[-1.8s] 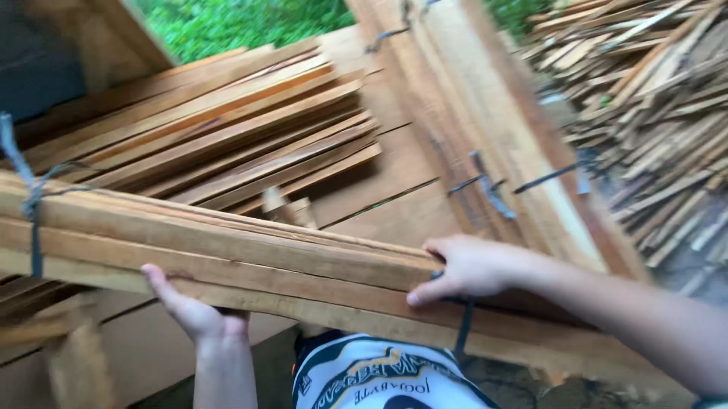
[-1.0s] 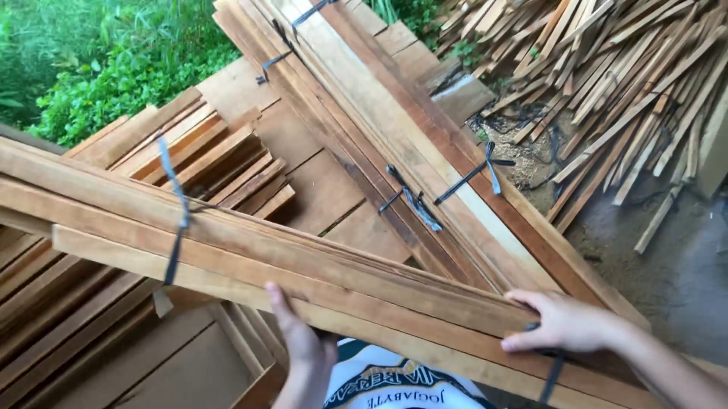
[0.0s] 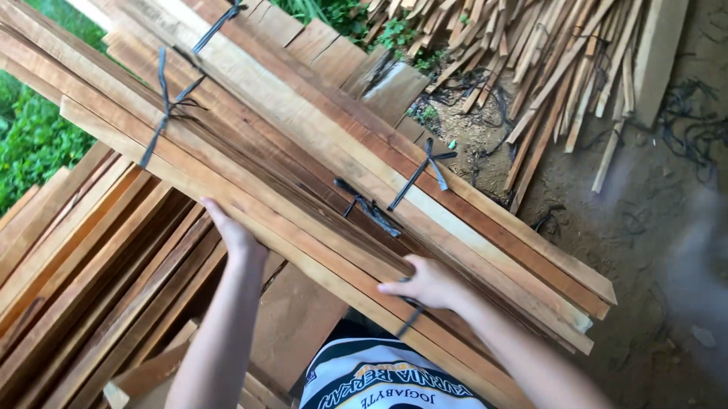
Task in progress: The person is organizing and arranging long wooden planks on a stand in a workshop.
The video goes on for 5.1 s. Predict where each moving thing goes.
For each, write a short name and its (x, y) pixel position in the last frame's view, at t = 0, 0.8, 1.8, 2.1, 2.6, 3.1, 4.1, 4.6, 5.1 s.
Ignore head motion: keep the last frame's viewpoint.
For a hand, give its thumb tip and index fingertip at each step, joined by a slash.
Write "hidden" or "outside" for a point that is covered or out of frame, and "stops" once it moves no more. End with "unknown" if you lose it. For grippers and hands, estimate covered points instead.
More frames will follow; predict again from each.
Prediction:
tied bundle of wooden planks: (284, 210) (259, 179) (249, 175) (252, 175) (253, 168) (258, 173) (255, 176) (256, 179) (244, 178)
left hand: (212, 197)/(235, 193) (199, 150)/(207, 158) (244, 187)/(259, 196) (245, 187)/(261, 196) (251, 195)/(270, 194) (258, 196)/(273, 197) (270, 222)/(290, 210) (273, 222)/(293, 222) (276, 218)/(264, 219)
right hand: (383, 290)/(402, 267) (328, 252)/(350, 247) (333, 278)/(343, 225) (337, 273)/(338, 225) (324, 273)/(339, 221) (335, 277)/(334, 228) (335, 273)/(333, 229) (326, 275)/(334, 231) (327, 267)/(331, 222)

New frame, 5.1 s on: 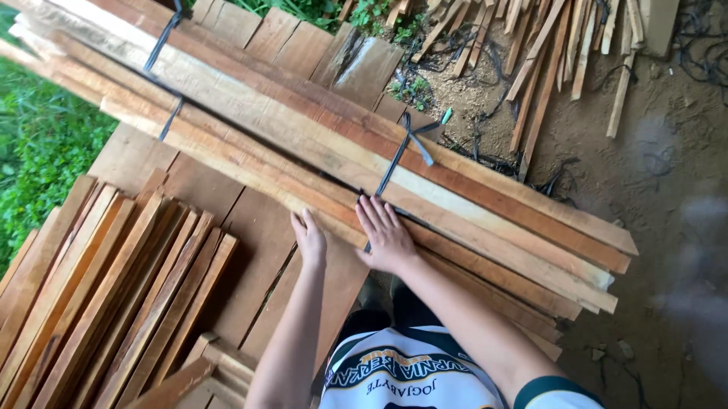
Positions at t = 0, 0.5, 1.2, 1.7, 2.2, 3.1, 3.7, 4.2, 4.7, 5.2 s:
tied bundle of wooden planks: (268, 173) (269, 200) stops
left hand: (305, 208)/(293, 211) (277, 275)/(240, 265) outside outside outside outside outside outside outside outside
right hand: (360, 249)/(358, 205) (339, 286)/(334, 249) outside outside outside outside outside outside outside outside

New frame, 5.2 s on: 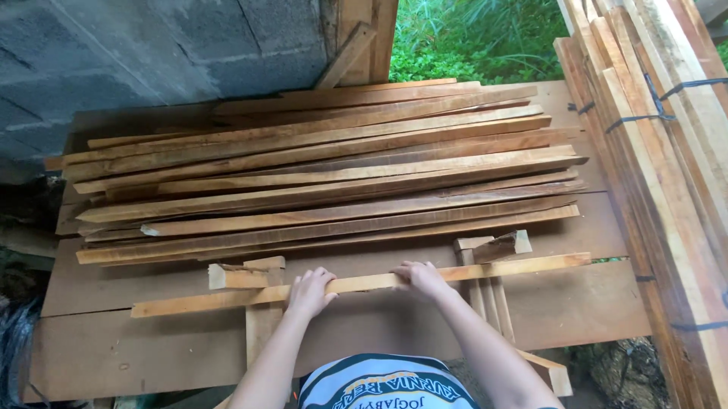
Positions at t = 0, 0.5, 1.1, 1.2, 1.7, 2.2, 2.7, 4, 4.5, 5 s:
light wooden plank with reddish mark: (366, 283) (367, 299) (371, 334) (370, 335) (372, 339) (374, 348) stops
pale wooden plank: (370, 170) (370, 170) (370, 170) (370, 170) (370, 170) (370, 170) (370, 170) (370, 170) (364, 177) (370, 188)
wooden plank with green tip: (339, 191) (339, 191) (339, 191) (339, 191) (339, 191) (339, 191) (339, 191) (341, 187) (350, 205) (350, 205)
left hand: (333, 298)/(335, 281) (345, 310)/(338, 294) (348, 343)/(338, 331) (347, 344)/(338, 332) (350, 351)/(338, 337) (346, 346)/(341, 347) (335, 241)/(325, 231) (319, 189)/(307, 170) (319, 192)/(302, 190) (320, 202)/(303, 186)
right hand: (396, 290)/(393, 273) (398, 303)/(400, 290) (398, 336)/(402, 322) (398, 338)/(402, 323) (397, 342)/(403, 327) (400, 353)/(409, 336) (396, 241)/(405, 224) (388, 179)/(403, 156) (388, 186)/(407, 175) (390, 192)/(416, 184)

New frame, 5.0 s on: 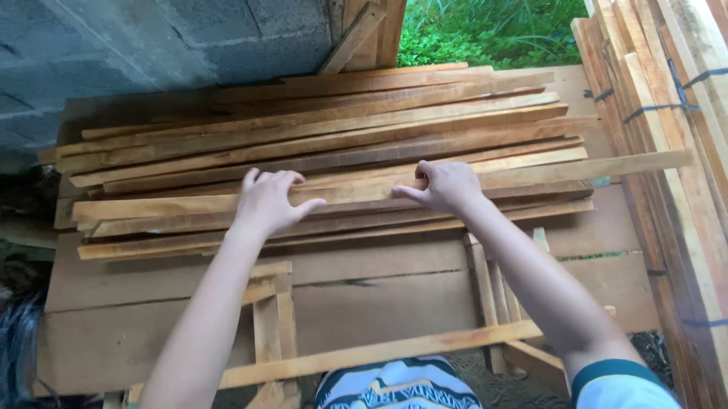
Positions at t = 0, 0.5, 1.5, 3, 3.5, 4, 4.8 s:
pale wooden plank: (375, 191) (383, 283) (380, 285) (381, 327) (383, 326) stops
left hand: (319, 203)/(300, 185) (346, 297)/(326, 302) (352, 297)/(333, 276) (365, 346)/(355, 315) stops
right hand: (395, 192)/(423, 181) (409, 272)/(436, 277) (386, 285)/(400, 277) (391, 325)/(405, 311) (394, 327)/(401, 310) stops

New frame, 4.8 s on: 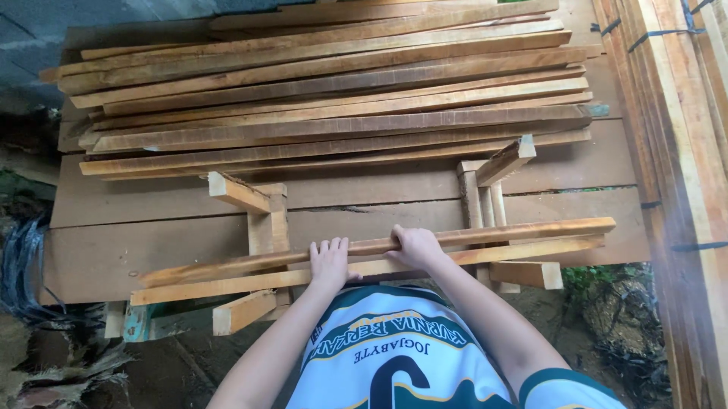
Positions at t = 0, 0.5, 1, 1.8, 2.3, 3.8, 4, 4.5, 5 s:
light wooden plank with reddish mark: (369, 268) (372, 264) (371, 227) (368, 222) (368, 222) (371, 254) (371, 254) (370, 254) (372, 262)
pale wooden plank: (375, 247) (378, 251) (382, 223) (383, 258) (384, 266) (383, 268) (384, 267) (382, 266) (383, 275)
left hand: (355, 277)/(345, 243) (358, 276)/(348, 247) (347, 238)/(346, 218) (351, 268)/(347, 253) (348, 280)/(349, 265) (352, 281)/(336, 256) (351, 282)/(337, 256) (352, 264)/(336, 258) (352, 204)/(345, 203)
right hand: (390, 256)/(397, 241) (382, 273)/(388, 239) (393, 237)/(395, 214) (389, 268)/(394, 251) (387, 271)/(408, 263) (386, 266)/(404, 251) (385, 265)/(404, 252) (381, 256)/(404, 251) (392, 190)/(403, 169)

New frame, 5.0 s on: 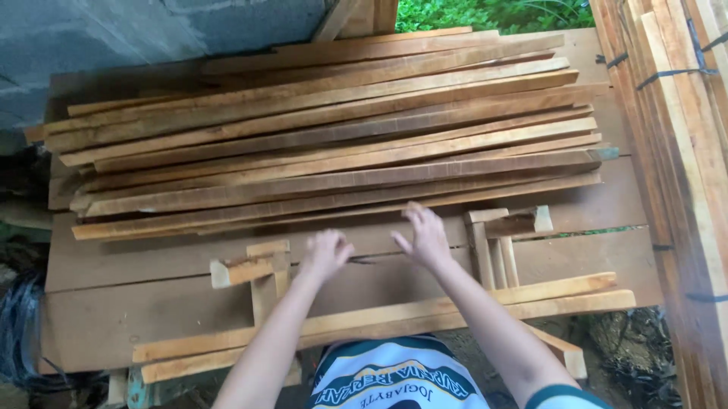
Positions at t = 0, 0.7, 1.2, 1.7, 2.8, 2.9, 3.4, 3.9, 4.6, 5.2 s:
brown plank with dark patch: (344, 145) (344, 145) (344, 145) (335, 143) (365, 198) (369, 235) (371, 278) (378, 295) (391, 299) (387, 294)
left hand: (352, 246)/(344, 243) (329, 188)/(310, 163) (325, 191)/(309, 167) (318, 169)/(298, 149) (313, 224)/(313, 206) (328, 258)/(320, 245) (348, 292)/(341, 277) (354, 318)/(343, 289) (351, 313)/(344, 296) (359, 322)/(338, 291)
right hand: (394, 236)/(404, 213) (378, 178)/(395, 149) (383, 173)/(399, 151) (381, 156)/(396, 134) (422, 196)/(442, 180) (431, 230)/(449, 214) (410, 281)/(420, 264) (415, 289)/(419, 275) (408, 295)/(421, 279) (403, 297)/(418, 281)

